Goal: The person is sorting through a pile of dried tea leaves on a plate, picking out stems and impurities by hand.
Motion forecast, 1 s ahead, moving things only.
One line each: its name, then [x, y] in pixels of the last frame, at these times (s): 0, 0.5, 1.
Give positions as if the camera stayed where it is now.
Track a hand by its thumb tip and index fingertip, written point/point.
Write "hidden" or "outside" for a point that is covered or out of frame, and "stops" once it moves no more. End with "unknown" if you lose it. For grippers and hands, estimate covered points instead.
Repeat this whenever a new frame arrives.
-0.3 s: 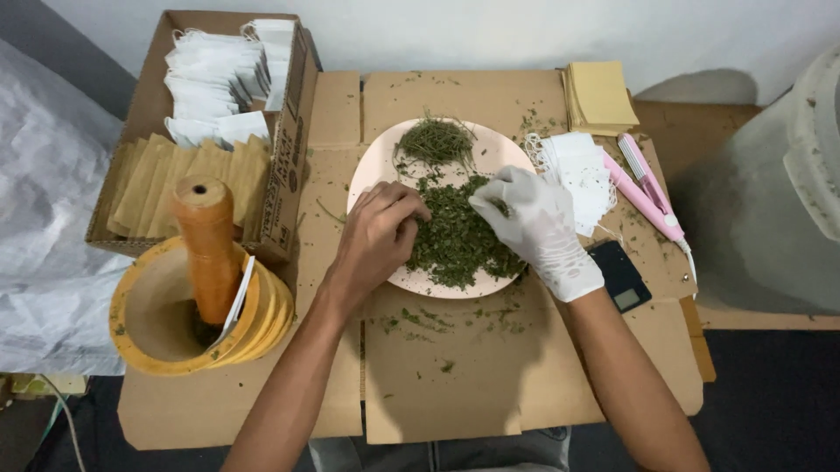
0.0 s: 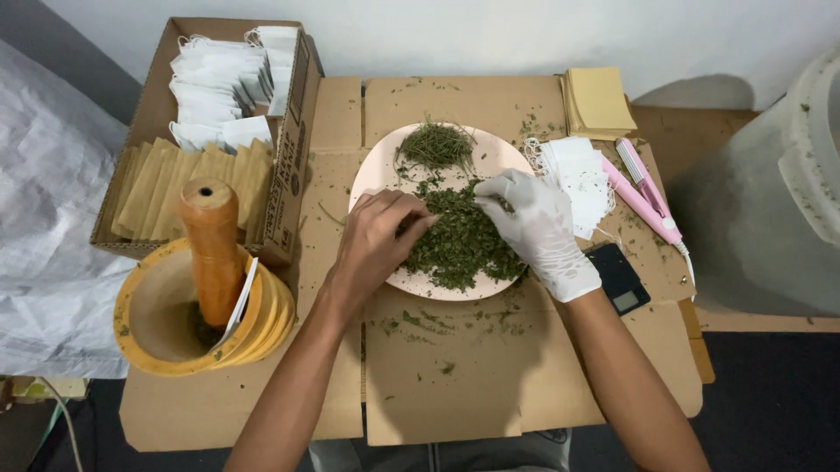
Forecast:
left hand: [428, 221]/[427, 218] [429, 214]/[420, 221] [436, 225]/[422, 236]

